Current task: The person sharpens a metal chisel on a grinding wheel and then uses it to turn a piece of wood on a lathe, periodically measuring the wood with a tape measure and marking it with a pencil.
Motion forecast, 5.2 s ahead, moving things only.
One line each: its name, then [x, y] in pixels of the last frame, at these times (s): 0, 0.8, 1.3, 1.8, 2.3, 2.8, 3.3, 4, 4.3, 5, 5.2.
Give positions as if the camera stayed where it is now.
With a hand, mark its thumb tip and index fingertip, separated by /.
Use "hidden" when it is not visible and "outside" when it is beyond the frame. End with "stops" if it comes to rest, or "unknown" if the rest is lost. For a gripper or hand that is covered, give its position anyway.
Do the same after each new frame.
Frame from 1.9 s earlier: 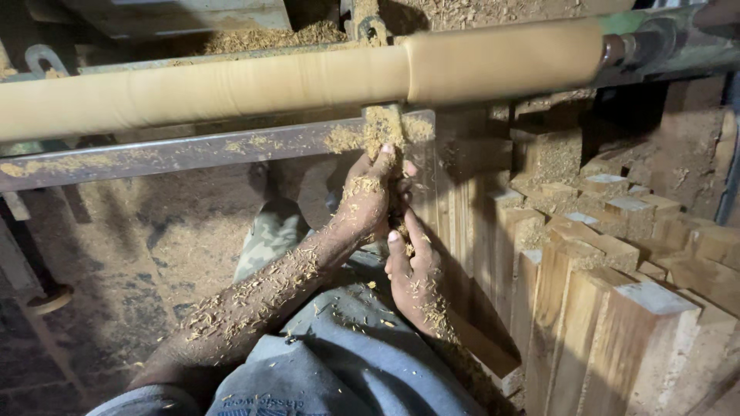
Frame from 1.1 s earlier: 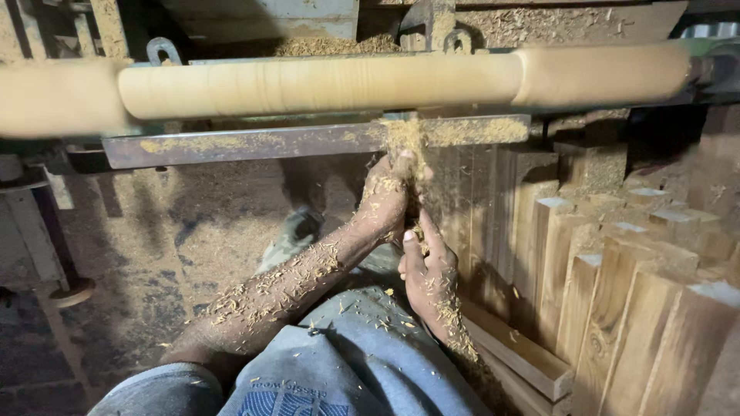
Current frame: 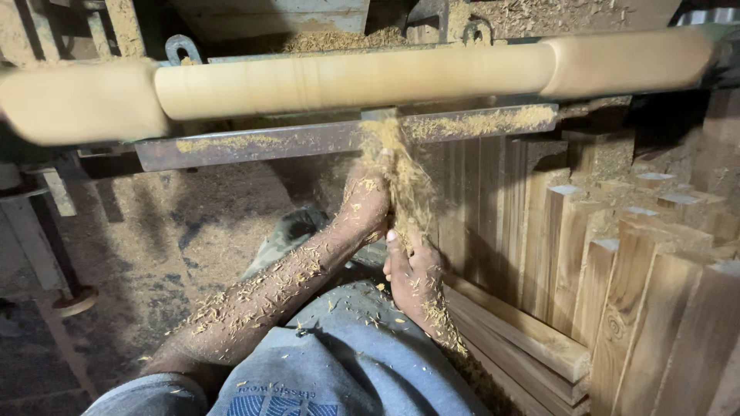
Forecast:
wide flat metal chisel: [393, 185] [370, 188] [345, 192] [327, 203] [262, 194] [272, 183] [268, 181] [258, 177] [257, 179] [257, 182] [256, 185]
left hand: [387, 151]/[393, 171] [363, 150]/[377, 158] [340, 154]/[354, 162] [290, 164]/[324, 173] [240, 202]/[273, 196] [225, 160]/[256, 153] [224, 156]/[257, 157] [226, 149]/[255, 151] [223, 149]/[253, 153] stops
right hand: [393, 241]/[404, 216] [367, 245]/[378, 211] [342, 245]/[354, 211] [343, 235]/[352, 214] [309, 230]/[295, 200] [306, 218]/[301, 191] [301, 219]/[298, 191] [281, 223]/[281, 189] [280, 227]/[282, 193] [278, 234]/[291, 204] [275, 237]/[290, 205]

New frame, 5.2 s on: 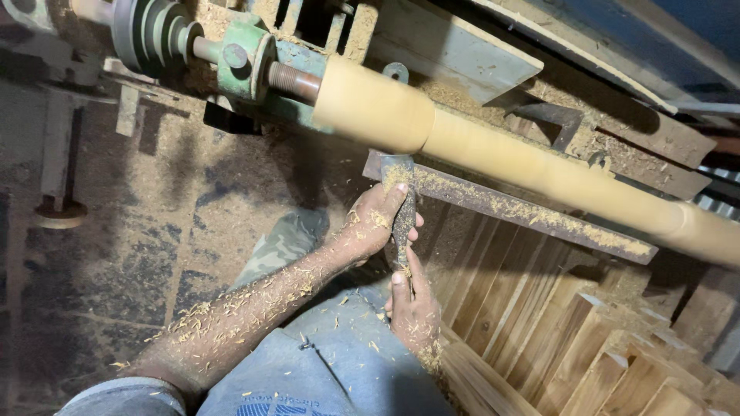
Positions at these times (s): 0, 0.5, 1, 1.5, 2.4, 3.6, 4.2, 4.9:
wide flat metal chisel: [404, 223] [399, 223] [401, 223] [405, 220] [417, 219] [417, 217] [414, 218] [410, 218]
right hand: [396, 273]/[411, 248] [390, 276]/[406, 251] [390, 272]/[409, 249] [399, 270]/[413, 244] [420, 265]/[428, 239] [427, 264]/[429, 236] [419, 266]/[423, 239] [413, 267]/[418, 240]

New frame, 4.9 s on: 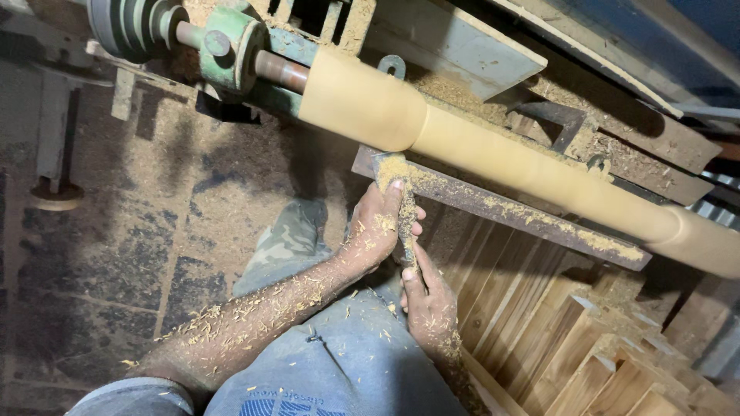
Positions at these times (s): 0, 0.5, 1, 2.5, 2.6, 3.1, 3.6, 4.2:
wide flat metal chisel: [406, 218] [408, 217] [407, 227] [389, 246] [389, 271] [519, 330] [616, 331] [598, 299]
left hand: [398, 183]/[405, 193] [398, 182]/[402, 191] [414, 199]/[422, 205] [399, 202]/[408, 221] [395, 200]/[411, 234] [586, 301]/[568, 319] [600, 331]/[581, 324] [608, 316]/[632, 291]
right hand: [406, 269]/[414, 241] [411, 263]/[416, 236] [383, 279]/[406, 252] [359, 296]/[389, 267] [366, 321]/[395, 293] [472, 357]/[499, 337] [590, 347]/[613, 342] [531, 320]/[545, 312]

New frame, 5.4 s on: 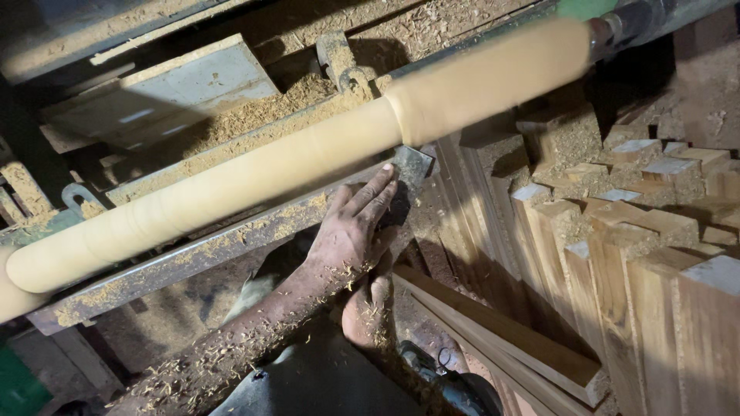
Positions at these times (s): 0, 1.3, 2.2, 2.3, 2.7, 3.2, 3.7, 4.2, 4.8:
wide flat metal chisel: [397, 209] [412, 217] [413, 213] [413, 212] [412, 213] [413, 212] [412, 213] [410, 213] [404, 211]
left hand: [391, 232]/[394, 180] [409, 231]/[399, 187] [409, 229]/[395, 189] [409, 228]/[396, 187] [411, 228]/[393, 185] [409, 230]/[393, 189] [407, 230]/[393, 189] [398, 229]/[393, 183] [394, 230]/[390, 182]
right hand: [369, 286]/[378, 269] [389, 284]/[408, 250] [408, 279]/[417, 248] [409, 281]/[418, 250] [411, 278]/[418, 250] [409, 274]/[413, 243] [407, 274]/[416, 245] [401, 274]/[413, 248] [391, 278]/[409, 251]

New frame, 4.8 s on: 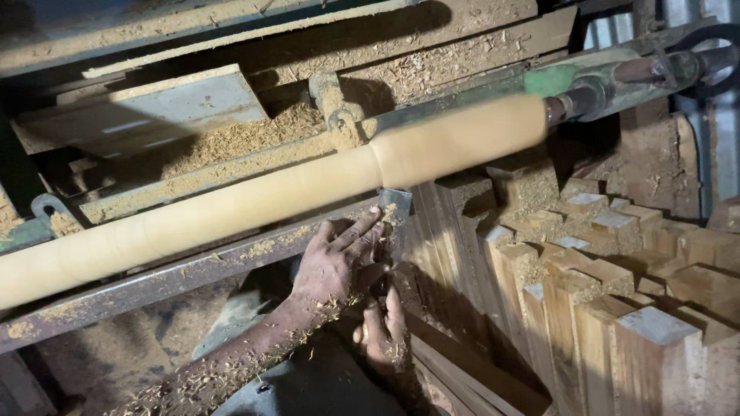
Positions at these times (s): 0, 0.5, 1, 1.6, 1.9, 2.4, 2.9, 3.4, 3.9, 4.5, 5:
left hand: [380, 268]/[379, 224] [370, 268]/[378, 223] [370, 269]/[377, 224] [376, 270]/[378, 225] [373, 271]/[378, 223] [354, 273]/[375, 224] [348, 272]/[373, 223] [373, 268]/[379, 220] [386, 262]/[387, 222] [378, 282]/[384, 230] [352, 240]/[376, 250]
right hand: [371, 310]/[389, 284] [364, 311]/[388, 291] [356, 311]/[376, 293] [353, 314]/[377, 294] [348, 313]/[369, 287] [346, 311]/[352, 298] [355, 305]/[365, 290] [352, 316]/[368, 295] [367, 318]/[389, 295] [383, 315]/[400, 290] [388, 309]/[386, 283]

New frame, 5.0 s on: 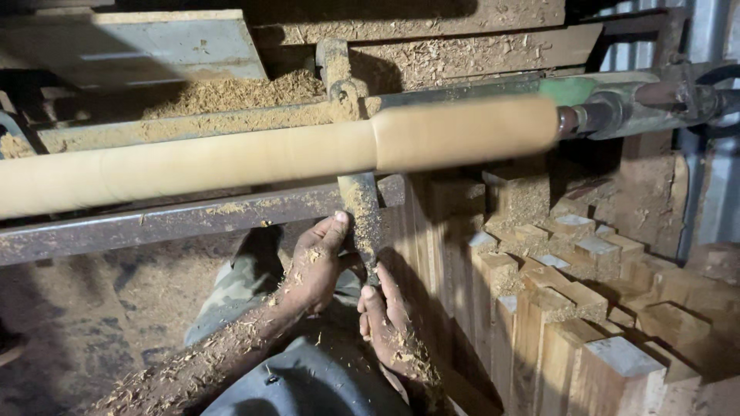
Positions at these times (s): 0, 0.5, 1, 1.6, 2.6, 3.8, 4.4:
wide flat metal chisel: [367, 239] [370, 238] [370, 239] [369, 239] [366, 243] [315, 268] [226, 280]
right hand: [367, 293]/[369, 267] [374, 292]/[378, 265] [375, 290]/[383, 263] [372, 288]/[385, 265] [369, 296]/[385, 265] [315, 306]/[335, 280] [214, 329]/[243, 305]

